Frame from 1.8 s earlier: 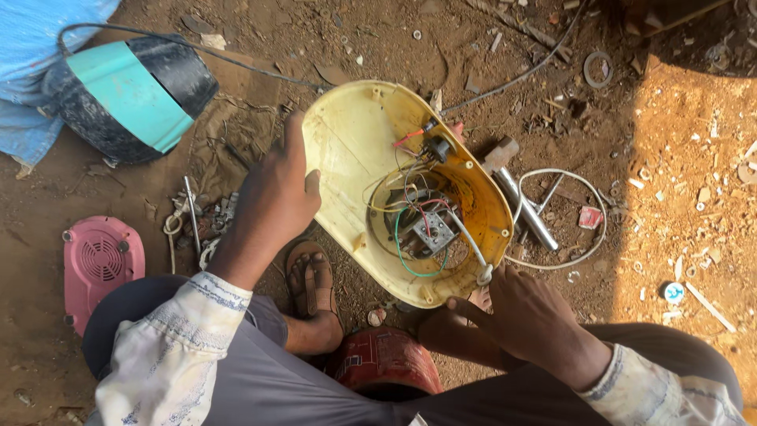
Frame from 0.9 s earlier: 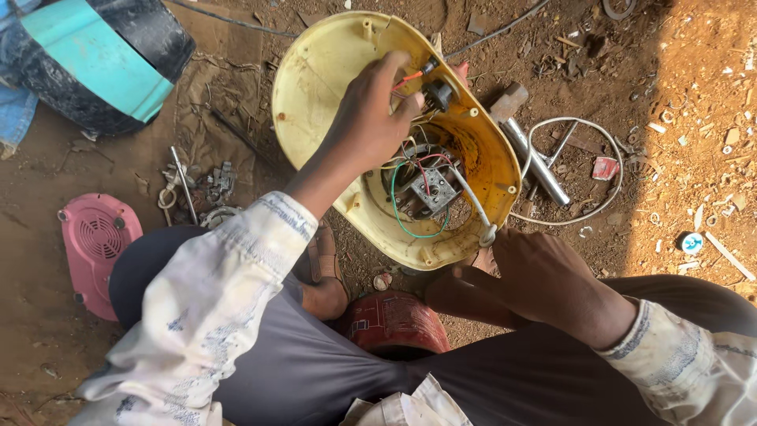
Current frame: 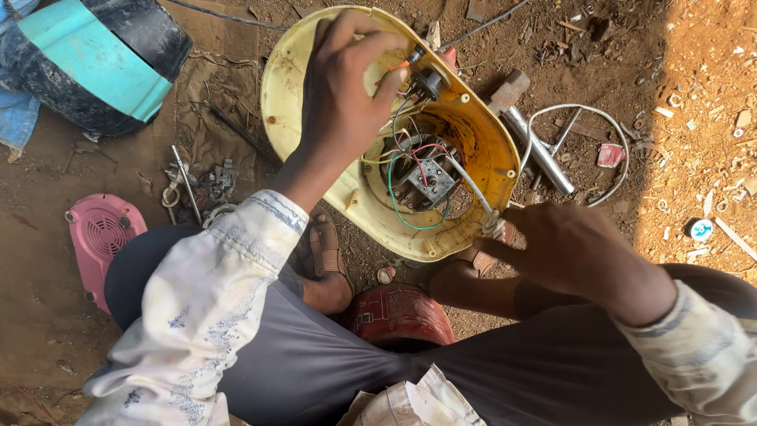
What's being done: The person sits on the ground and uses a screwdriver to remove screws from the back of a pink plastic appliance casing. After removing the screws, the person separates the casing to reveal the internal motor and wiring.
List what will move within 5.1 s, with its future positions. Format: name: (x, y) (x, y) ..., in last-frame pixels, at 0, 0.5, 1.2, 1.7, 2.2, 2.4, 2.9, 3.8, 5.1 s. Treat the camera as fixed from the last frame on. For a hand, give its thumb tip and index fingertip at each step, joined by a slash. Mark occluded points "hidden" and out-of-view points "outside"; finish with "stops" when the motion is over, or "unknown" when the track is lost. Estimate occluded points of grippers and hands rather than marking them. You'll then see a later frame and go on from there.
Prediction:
yellow plastic appliance casing with motor and wiring: (390, 134) (387, 135) (387, 133) (389, 134) (381, 133) (390, 143) (399, 151) (401, 141) (396, 146)
hammer with steel handle: (531, 137) (531, 137) hidden hidden (527, 124) (517, 136) (476, 25) outside outside
left hand: (401, 75)/(396, 59) (407, 99)/(393, 93) (401, 108)/(386, 110) (391, 119)/(377, 116) (376, 119)/(376, 103) (379, 123)/(379, 109) (381, 133)/(385, 118) (392, 106)/(389, 92) (394, 117)/(396, 106)
right hand: (484, 247)/(507, 224) (481, 130)/(504, 82) (442, 86)/(451, 37) (449, 88)/(457, 51) (522, 168)/(552, 144) (504, 179)/(535, 153) (446, 108)/(476, 62) (514, 109)/(517, 78) (455, 92)/(467, 97)

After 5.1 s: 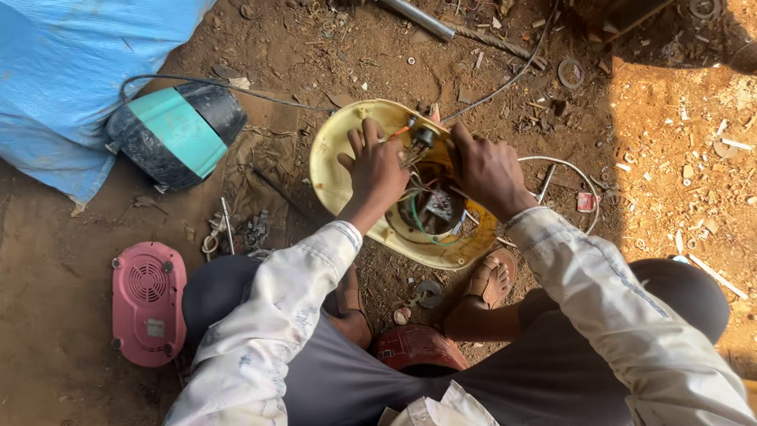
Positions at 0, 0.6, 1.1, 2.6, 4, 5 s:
yellow plastic appliance casing with motor and wiring: (405, 185) (399, 178) (396, 174) (408, 155) (388, 175) (386, 178)
left hand: (400, 163)/(402, 155) (398, 142)/(396, 137) (398, 153)/(396, 155) (424, 187)/(421, 185) (392, 140)/(387, 142) (396, 145)/(388, 151)
right hand: (451, 138)/(459, 143) (445, 137)/(457, 143) (443, 134)/(457, 140) (461, 125)/(476, 137) (431, 137)/(450, 142) (434, 136)/(452, 140)

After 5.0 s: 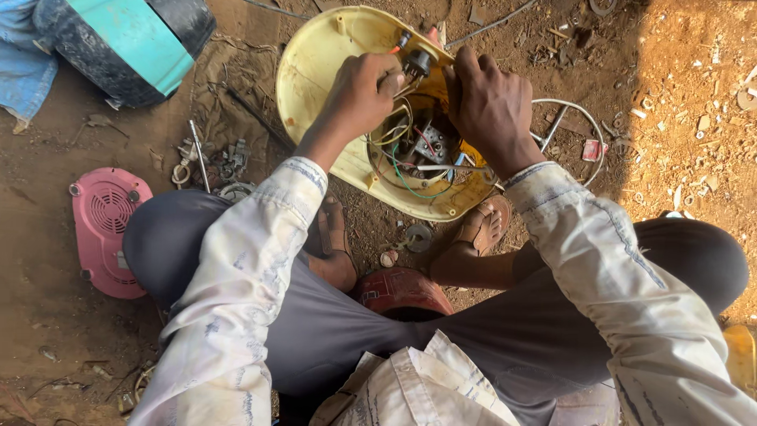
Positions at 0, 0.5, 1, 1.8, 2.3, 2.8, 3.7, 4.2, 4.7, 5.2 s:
left hand: (403, 75)/(393, 82) (399, 75)/(394, 82) (392, 29)/(363, 24) outside/(329, 23) (340, 1)/(323, 16) (341, 5)/(324, 13) (346, 9)/(328, 19) (343, 5)/(324, 16) stops
right hand: (448, 66)/(468, 74) (444, 63)/(464, 66) (440, 65)/(460, 55) (417, 83)/(416, 86) (412, 77)/(414, 86) (413, 81)/(416, 94) (401, 105)/(413, 96) (415, 85)/(416, 87) (409, 81)/(411, 90) (405, 81)/(410, 94)

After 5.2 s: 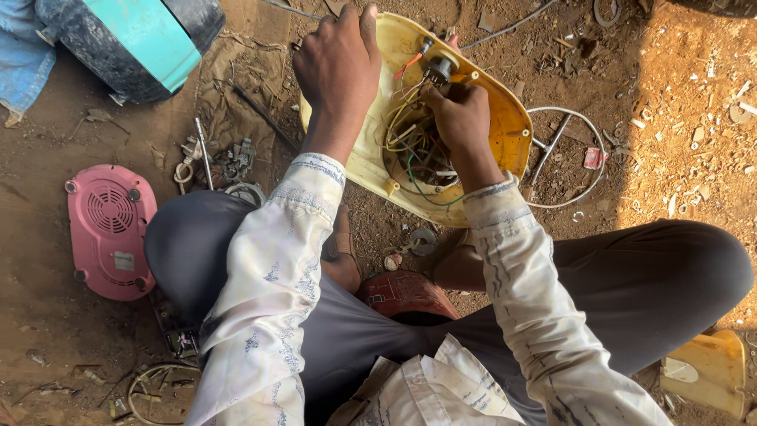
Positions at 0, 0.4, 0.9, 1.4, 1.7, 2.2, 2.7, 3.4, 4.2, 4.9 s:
left hand: (374, 15)/(353, 20) (372, 12)/(353, 21) (373, 9)/(355, 9) (377, 8)/(358, 17) (378, 12)/(361, 25) (379, 12)/(361, 20) (385, 12)/(363, 19) (386, 10)/(363, 16) (386, 11)/(364, 10) (394, 11)/(370, 14)
right hand: (427, 94)/(431, 107) (426, 95)/(428, 108) (420, 111)/(428, 112) (428, 108)/(428, 105) (428, 105)/(427, 104) (431, 98)/(431, 99) (428, 98)/(431, 99) (436, 97)/(435, 99) (419, 120)/(421, 120) (417, 130)/(418, 121)

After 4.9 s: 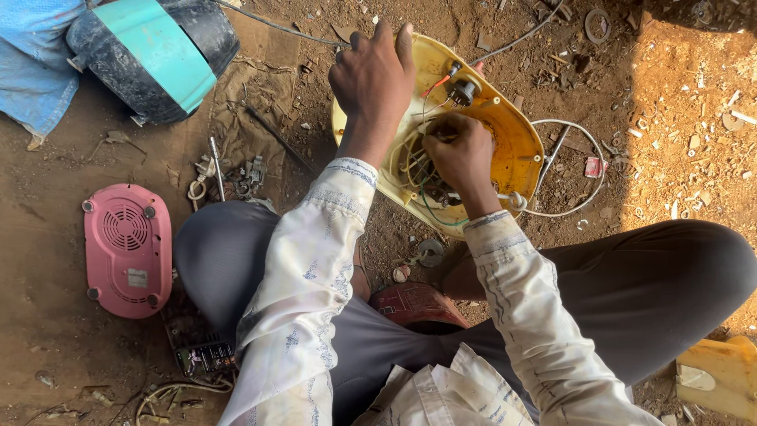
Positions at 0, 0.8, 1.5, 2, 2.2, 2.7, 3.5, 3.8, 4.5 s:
left hand: (408, 28)/(384, 31) (410, 36)/(384, 37) (395, 30)/(375, 39) (409, 39)/(387, 41) (409, 36)/(389, 41) (416, 53)/(386, 19) (371, 1)/(485, 5) (430, 16)/(497, 50) (409, 15)/(402, 39)
right hand: (431, 138)/(432, 129) (441, 109)/(438, 129) (435, 109)/(436, 134) (414, 131)/(419, 151) (427, 137)/(427, 136) (521, 157)/(520, 125) (571, 138)/(574, 119) (563, 159)/(561, 132) (538, 159)/(533, 159)

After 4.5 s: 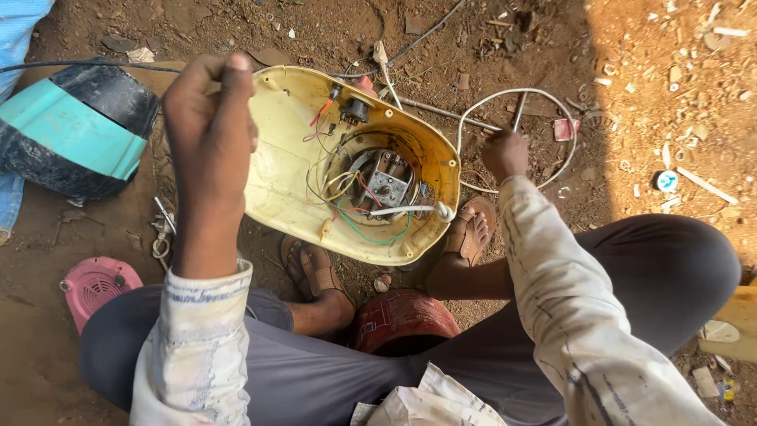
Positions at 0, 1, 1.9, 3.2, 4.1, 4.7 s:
left hand: (246, 67)/(253, 90) (319, 104)/(294, 98) (504, 238)/(491, 230) (519, 178)/(514, 181) (370, 85)/(347, 72) (151, 306)/(145, 304)
right hand: (494, 142)/(491, 142) (424, 128)/(434, 120) (416, 171)/(420, 169) (381, 202)/(385, 198) (421, 214)/(427, 203) (367, 419)/(351, 394)

